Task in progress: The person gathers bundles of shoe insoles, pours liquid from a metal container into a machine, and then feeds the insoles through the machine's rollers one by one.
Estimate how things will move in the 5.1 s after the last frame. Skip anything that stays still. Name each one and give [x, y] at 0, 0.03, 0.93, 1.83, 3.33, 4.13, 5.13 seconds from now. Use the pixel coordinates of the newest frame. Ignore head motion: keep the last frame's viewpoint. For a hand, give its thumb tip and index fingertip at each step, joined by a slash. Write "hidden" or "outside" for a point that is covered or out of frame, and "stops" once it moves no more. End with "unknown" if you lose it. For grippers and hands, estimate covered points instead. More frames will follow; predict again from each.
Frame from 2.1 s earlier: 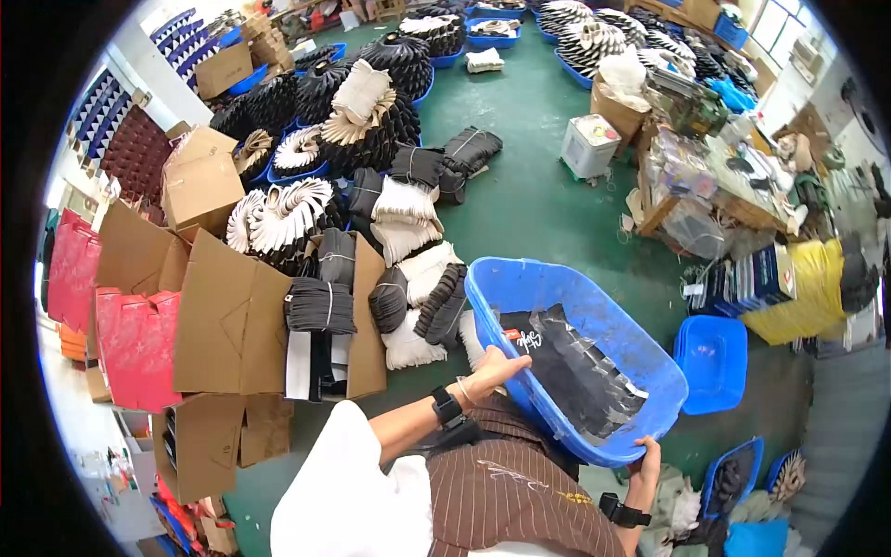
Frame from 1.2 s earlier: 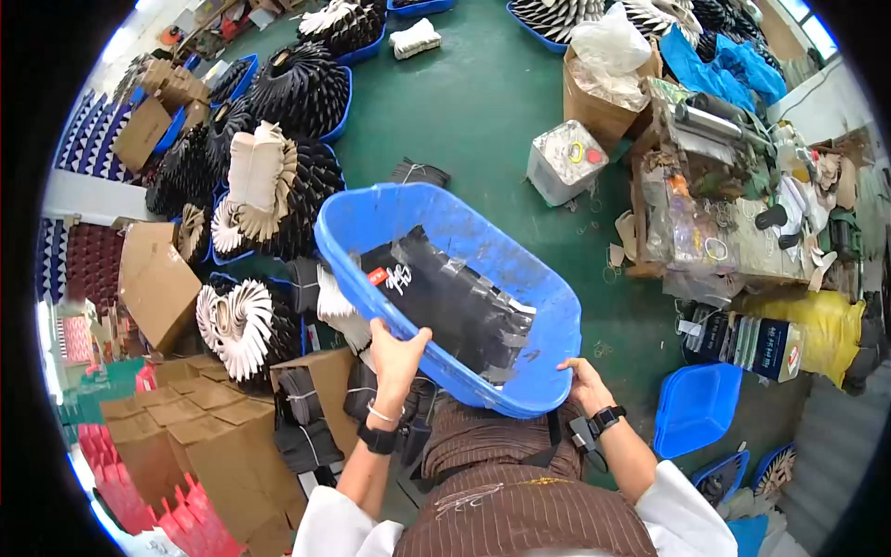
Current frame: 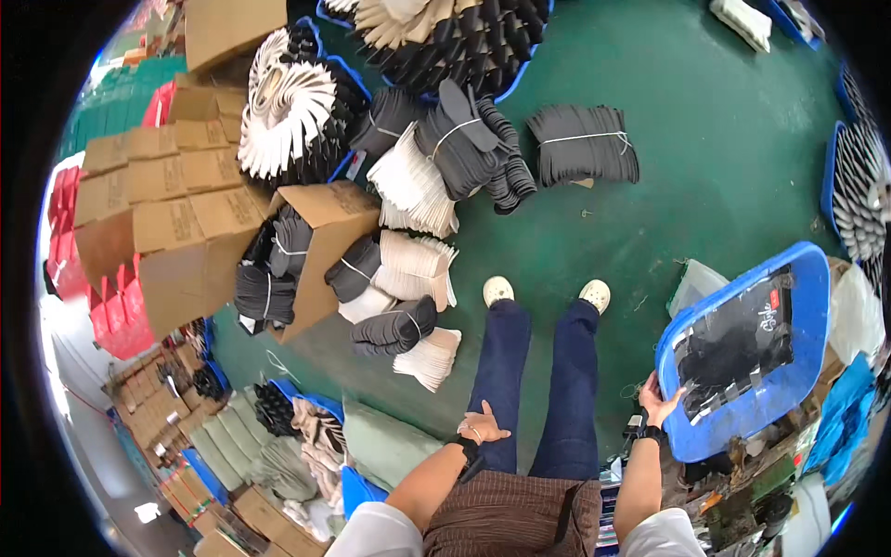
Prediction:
blue plastic tub with black lining: [743, 350] [742, 350] [756, 310] stops
large tied bundle of black insoles: [583, 145] [583, 145] [583, 143] [547, 222] [428, 328] [242, 138] hidden
left hand: [511, 435]/[487, 401] [512, 434]/[488, 402] [542, 381]/[514, 362] [495, 251]/[498, 238] [351, 375]/[393, 349] [419, 405]/[419, 403] [462, 333]/[450, 339]
right hand: [683, 381]/[670, 371] [685, 382]/[669, 371] [584, 156]/[581, 146] [577, 217]/[593, 223] [388, 345]/[413, 333] [202, 152]/[211, 138] [387, 129]/[375, 102]

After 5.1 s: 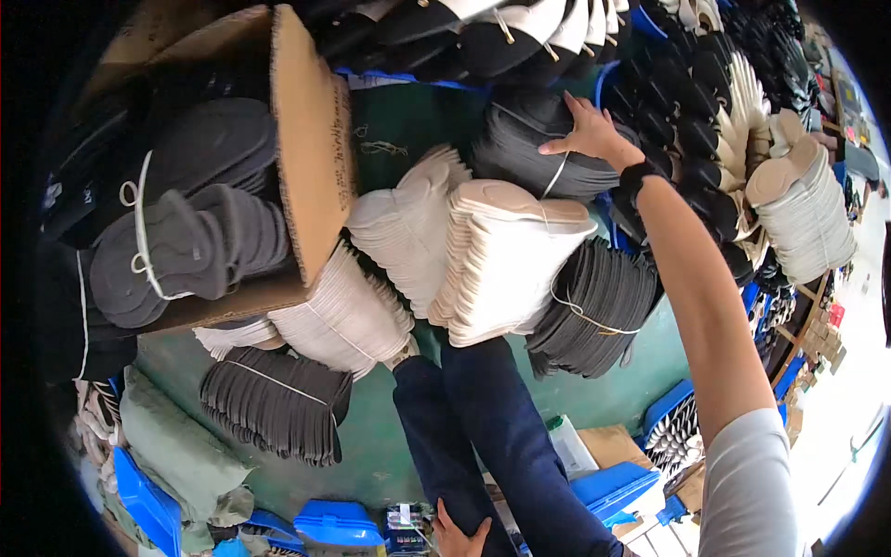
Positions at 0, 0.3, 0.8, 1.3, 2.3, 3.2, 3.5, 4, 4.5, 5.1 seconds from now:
thick tied bundle of dark gray insoles: [550, 143] [546, 189] [557, 230] [559, 229] [659, 251] [624, 416] [629, 427] [611, 452] [596, 471] [561, 490]
narrow tied bundle of black insoles: [253, 281] [253, 281] [253, 281] [253, 281] [253, 281] [241, 289] [221, 365] [267, 547] outside hidden
left hand: [488, 522]/[436, 503] [484, 523]/[434, 504] [482, 524]/[433, 502] [479, 524]/[431, 502] [371, 480]/[334, 470] [241, 312]/[204, 314] [273, 397]/[219, 397] outside outside unknown
right hand: [541, 151]/[565, 90] [569, 220]/[590, 161] [589, 286]/[620, 246] [591, 284]/[627, 242] [718, 329]/[759, 290] [664, 487]/[709, 452] [662, 487]/[705, 453] [635, 514]/[677, 477] [610, 524]/[649, 495] [571, 541]/[608, 516]

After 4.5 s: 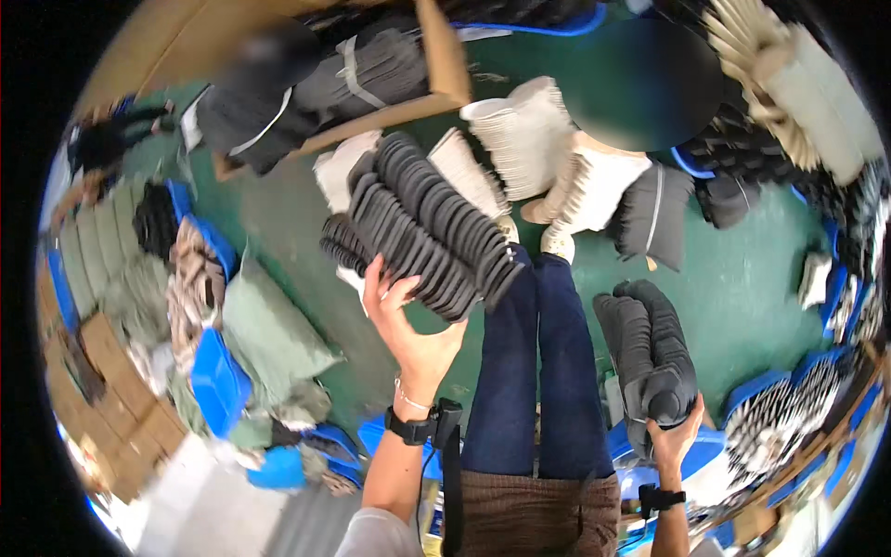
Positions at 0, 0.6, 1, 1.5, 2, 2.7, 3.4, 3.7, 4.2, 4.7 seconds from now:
thick tied bundle of dark gray insoles: [647, 355] [612, 380] [604, 387] [592, 364] [633, 323] [609, 304] [495, 307] [534, 296] [773, 385] outside
narrow tied bundle of black insoles: [429, 226] outside hidden outside outside outside outside outside hidden hidden
short tied bundle of dark gray insoles: [727, 198] [727, 198] [727, 198] [727, 198] [727, 198] [727, 198] [713, 193] [719, 269] [685, 456] [481, 520]
left hand: [450, 303]/[408, 277] [493, 62]/outside unknown
right hand: [653, 421]/[698, 391] [608, 437]/[654, 423] [593, 443]/[637, 436] [600, 429]/[646, 421] [659, 399]/[700, 384] [696, 387]/[703, 356] [708, 193]/[733, 217] [731, 287]/[729, 293] [678, 490]/[670, 492] [471, 532]/[460, 548]

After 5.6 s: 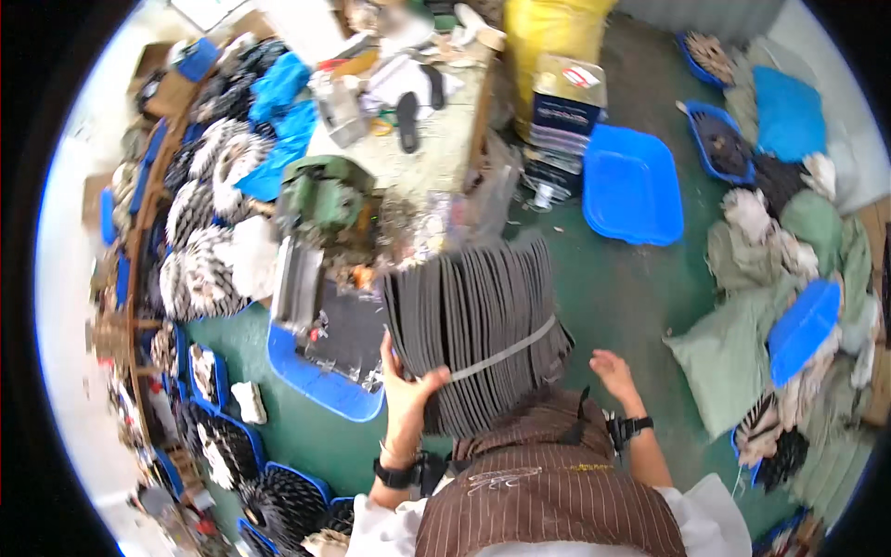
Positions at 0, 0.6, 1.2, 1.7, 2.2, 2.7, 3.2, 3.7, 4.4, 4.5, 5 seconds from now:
thick tied bundle of dark gray insoles: [473, 334] [445, 130] [443, 131] [443, 131] [443, 131] [443, 131] [449, 147] [449, 145] [443, 60] [441, 54] [438, 55]
short tied bundle of dark gray insoles: [543, 356] [561, 327] [564, 323] [588, 304] [545, 170] [380, 187] [368, 152] [377, 126] [386, 119] [369, 115] [388, 107]
left hand: [450, 372]/[395, 328] [385, 140]/[384, 148] [447, 244]/[425, 229] [523, 343]/[496, 314] [555, 270]/[500, 226] [427, 284]/[357, 258] [448, 203]/[374, 225] [460, 161]/[386, 191] [463, 143]/[393, 176] [449, 130]/[379, 168] [429, 128]/[385, 162]
right hand: [594, 364]/[597, 355] [580, 379]/[583, 377] [553, 348]/[556, 326] [586, 334]/[604, 320] [574, 279]/[608, 211] [496, 128]/[496, 112] [455, 116]/[459, 87] [466, 111]/[465, 90] [450, 37]/[436, 17] [458, 53]/[456, 41] [444, 88]/[376, 59]

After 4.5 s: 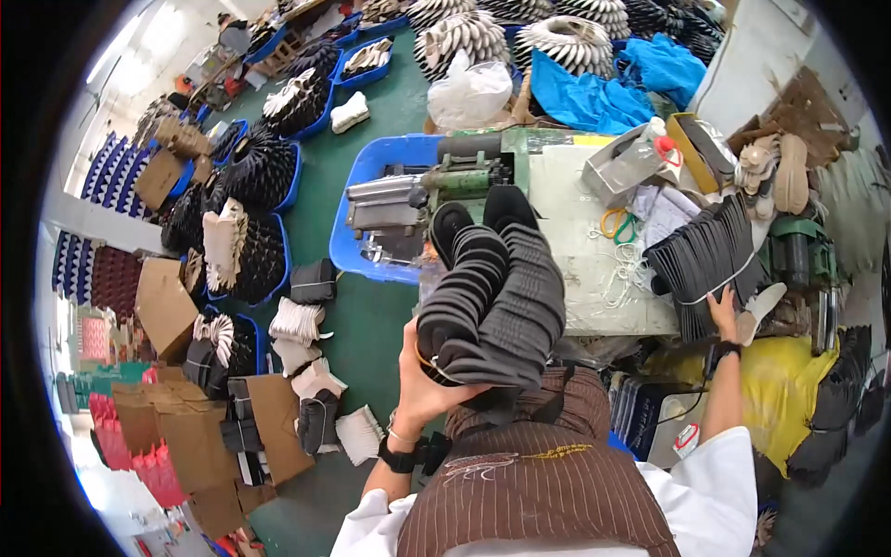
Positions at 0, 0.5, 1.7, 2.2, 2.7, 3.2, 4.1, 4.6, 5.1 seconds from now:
short tied bundle of dark gray insoles: [490, 295] [527, 298] [575, 297] stops
left hand: [489, 384]/[438, 315] [511, 347]/[484, 293] [376, 389]/[379, 388] [329, 343]/[332, 339] [348, 338]/[348, 333] [345, 353]/[345, 346] [343, 353]/[344, 344] [375, 333]/[377, 328] [654, 439]/[656, 427]
right hand: [705, 289]/[724, 280] [553, 365]/[616, 250] [470, 271]/[475, 265] [486, 268]/[488, 266] [465, 256]/[473, 238] [466, 245]/[465, 238] [460, 211]/[483, 210] [541, 412]/[539, 412] [598, 498]/[598, 495]

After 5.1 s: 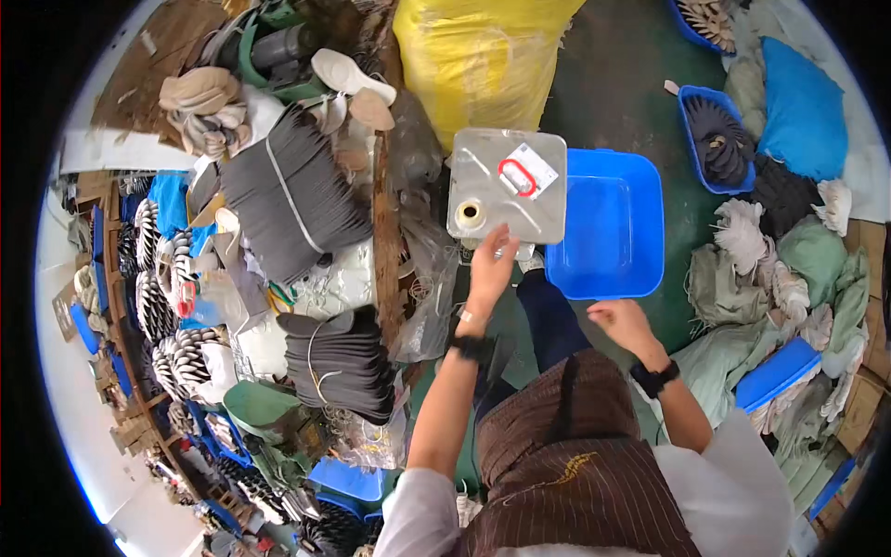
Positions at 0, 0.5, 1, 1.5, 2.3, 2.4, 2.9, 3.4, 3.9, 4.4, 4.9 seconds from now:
square metal can with red handle: [507, 185] [510, 181] [513, 182] [628, 216] [640, 228] [636, 230] [639, 222] [639, 222] hidden hidden hidden
square metal can with red handle and crusted spout: [505, 226] [505, 226] [505, 226] [505, 226] [513, 218] [506, 219] [528, 275] [423, 409] [350, 465] [322, 459] [312, 468]
left hand: [517, 243]/[506, 231] [526, 198]/[519, 192] [515, 290]/[516, 279] [505, 259]/[500, 254] [522, 217]/[518, 225] [516, 220]/[515, 227] [550, 259]/[543, 284] [431, 551]/[381, 516] outside/[298, 529] outside/[281, 509] outside/[275, 520]
right hand: [597, 315]/[596, 312] [618, 264]/[616, 259] [514, 180]/[519, 182] [679, 221]/[677, 228] [655, 246]/[654, 245] [653, 249]/[652, 247] [598, 222]/[590, 230] [562, 223]/[570, 245] [490, 412]/[499, 387] [406, 462]/[433, 430] [276, 531]/[319, 503]

